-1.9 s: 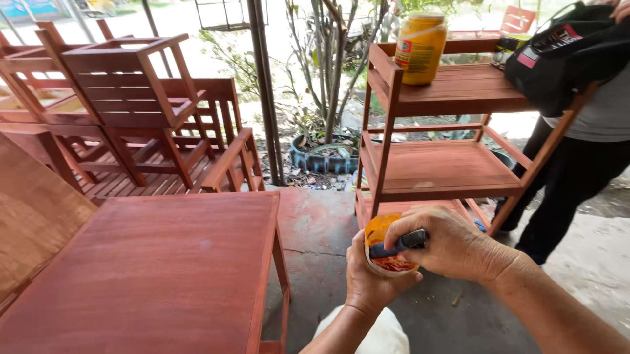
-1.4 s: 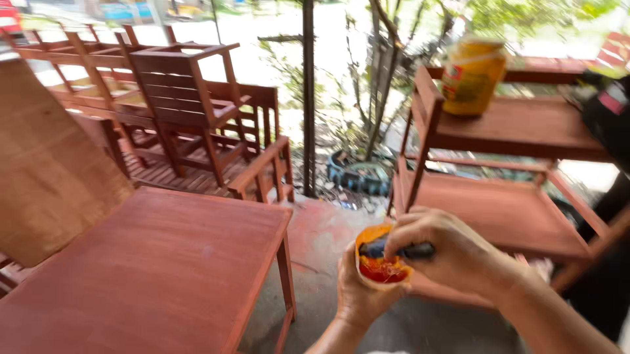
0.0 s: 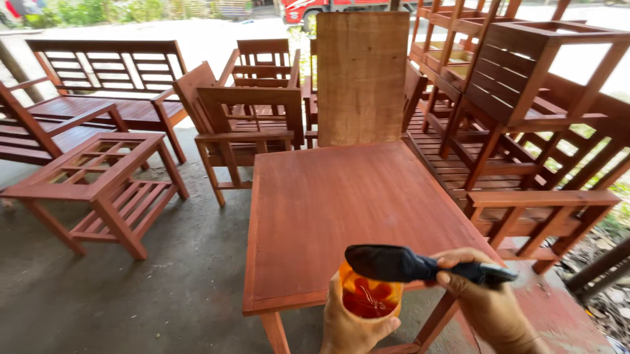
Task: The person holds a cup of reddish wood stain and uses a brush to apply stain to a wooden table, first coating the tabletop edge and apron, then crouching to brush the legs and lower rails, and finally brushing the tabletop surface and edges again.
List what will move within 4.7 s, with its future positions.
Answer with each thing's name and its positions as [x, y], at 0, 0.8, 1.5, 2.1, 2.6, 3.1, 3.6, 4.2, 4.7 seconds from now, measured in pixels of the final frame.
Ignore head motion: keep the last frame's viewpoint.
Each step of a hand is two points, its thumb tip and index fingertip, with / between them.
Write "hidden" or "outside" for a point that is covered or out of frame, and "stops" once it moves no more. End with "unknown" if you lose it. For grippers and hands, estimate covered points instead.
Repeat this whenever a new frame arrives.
orange-stained plastic cup: [371, 290] [264, 344] outside [352, 352] [403, 339] [374, 345] outside outside outside
black cloth-wrapped brush: [425, 267] [345, 317] [300, 334] [456, 313] [546, 321] [526, 312] [403, 330] outside outside
left hand: [399, 320]/[355, 266] outside/[255, 317] outside outside/[336, 336] outside/[390, 321] outside/[364, 328] outside/[292, 339] outside outside
right hand: [441, 276]/[442, 264] [367, 332]/[363, 318] [303, 350]/[303, 340] [462, 330]/[465, 319] [548, 328]/[551, 325] [520, 313]/[523, 310] [392, 341]/[397, 336] outside outside

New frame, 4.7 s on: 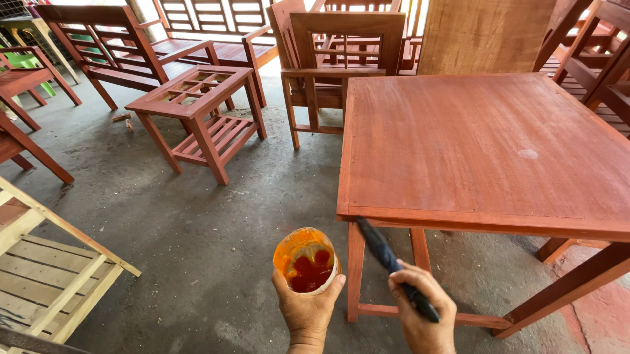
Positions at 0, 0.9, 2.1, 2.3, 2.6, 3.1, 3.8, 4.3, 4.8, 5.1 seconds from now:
orange-stained plastic cup: [306, 262] [315, 261] [409, 257] [458, 253] [480, 253] [415, 253] [309, 245] [339, 236] [478, 247] [509, 254]
black cloth-wrapped brush: [395, 267] [432, 257] [582, 265] outside outside outside [373, 229] [456, 231] outside outside
left hand: [344, 275]/[290, 256] [352, 278]/[299, 258] [449, 279]/[391, 247] [504, 278]/[438, 241] [528, 280]/[456, 237] [456, 275]/[400, 242] [347, 258]/[298, 236] [375, 256]/[322, 228] [526, 275]/[456, 233] [560, 286]/[485, 237]
right hand: [387, 280]/[390, 272] [431, 271]/[433, 264] [580, 279]/[589, 272] outside outside [614, 246]/[622, 240] [361, 237]/[366, 230] [456, 232]/[460, 230] outside outside

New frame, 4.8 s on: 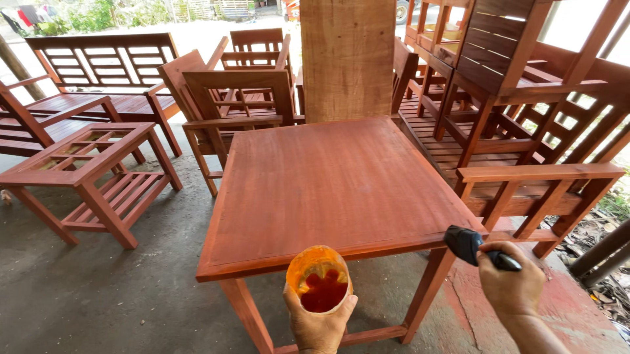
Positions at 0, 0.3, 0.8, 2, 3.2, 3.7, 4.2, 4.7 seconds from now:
orange-stained plastic cup: [319, 280] [343, 281] [334, 301] [257, 336] [275, 301] [293, 302] stops
black cloth-wrapped brush: [480, 251] [496, 249] [369, 280] [272, 318] [285, 292] [333, 288] [237, 302] [299, 278]
left hand: [354, 297]/[302, 272] [379, 300]/[325, 270] [366, 322]/[310, 282] [271, 324]/[269, 297] [296, 323]/[267, 291] [309, 316]/[287, 282] [292, 314]/[269, 284] [310, 317]/[285, 281]
right hand: [480, 252]/[482, 247] [491, 253]/[494, 244] [381, 295]/[376, 283] [289, 343]/[284, 339] [294, 318]/[287, 309] [328, 298]/[328, 296] [240, 326]/[230, 322] [299, 284]/[302, 283]

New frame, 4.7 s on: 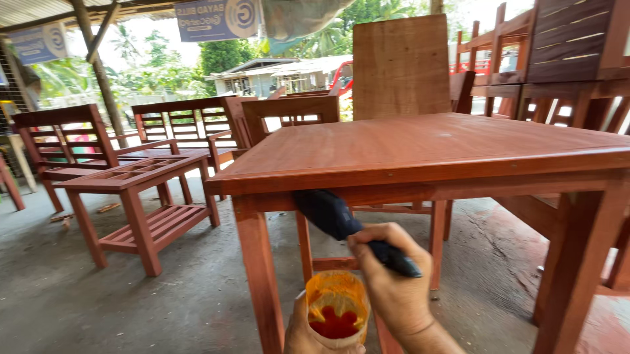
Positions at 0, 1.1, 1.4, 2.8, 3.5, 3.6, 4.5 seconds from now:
orange-stained plastic cup: [337, 308] [390, 281] [391, 283] [370, 281] [368, 287] [360, 285] [294, 308]
black cloth-wrapped brush: [354, 232] outside outside outside outside outside [298, 250]
left hand: [363, 339]/[327, 281] [421, 319]/[379, 255] [419, 323]/[378, 256] [400, 320]/[357, 254] [397, 325]/[358, 259] [390, 321]/[349, 262] [338, 341]/[286, 285]
right hand: [354, 243]/[358, 240] outside outside outside outside outside [288, 258]/[290, 255]

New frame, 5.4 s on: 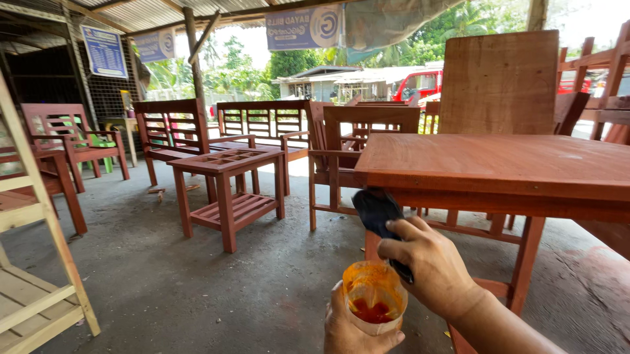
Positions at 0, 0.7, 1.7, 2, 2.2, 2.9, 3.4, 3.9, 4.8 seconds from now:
orange-stained plastic cup: [374, 297] [366, 294] [367, 319] [379, 335] [377, 329] [391, 307] [371, 316] [380, 323] [349, 351]
black cloth-wrapped brush: [387, 232] [387, 225] [393, 271] [403, 306] [389, 328] [427, 278] [426, 250] [424, 257] [408, 329]
left hand: [402, 333]/[357, 275] [396, 329]/[353, 272] [394, 353]/[350, 293] outside/[360, 297] outside/[370, 293] [412, 345]/[379, 280] [359, 300]/[376, 293] [396, 338]/[374, 301] outside/[327, 337]
right hand: [394, 267]/[381, 252] [390, 260]/[380, 246] [395, 287]/[393, 275] [405, 325]/[391, 308] [394, 348]/[380, 342] [429, 280]/[430, 276] [445, 253]/[436, 250] [441, 251]/[431, 253] [415, 329]/[421, 331]

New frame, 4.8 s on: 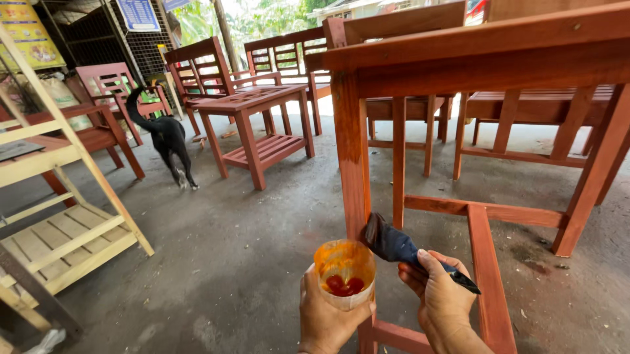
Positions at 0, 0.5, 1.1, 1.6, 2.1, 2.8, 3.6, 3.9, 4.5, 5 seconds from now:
orange-stained plastic cup: [345, 272] [348, 296] [341, 305] [338, 289] [332, 273] [329, 259] [330, 248] [326, 281] [330, 328] [337, 331]
black cloth-wrapped brush: [416, 254] [413, 320] [404, 317] [431, 208] [396, 243] [382, 111] [370, 171] [377, 256] [380, 342] [385, 313]
left hand: [370, 302]/[322, 259] [375, 329]/[324, 284] [364, 338]/[312, 291] [364, 321]/[315, 275] [359, 304]/[308, 260] [355, 287]/[306, 244] [354, 276]/[301, 234] [352, 305]/[301, 271] outside/[305, 320] outside/[313, 324]
right hand: [423, 254]/[432, 256] [411, 308]/[415, 310] [400, 303]/[405, 303] [434, 205]/[444, 201] [402, 264]/[400, 256] [387, 133]/[382, 121] [380, 203]/[366, 192] [382, 289]/[374, 276] outside/[375, 351] [392, 328]/[387, 323]

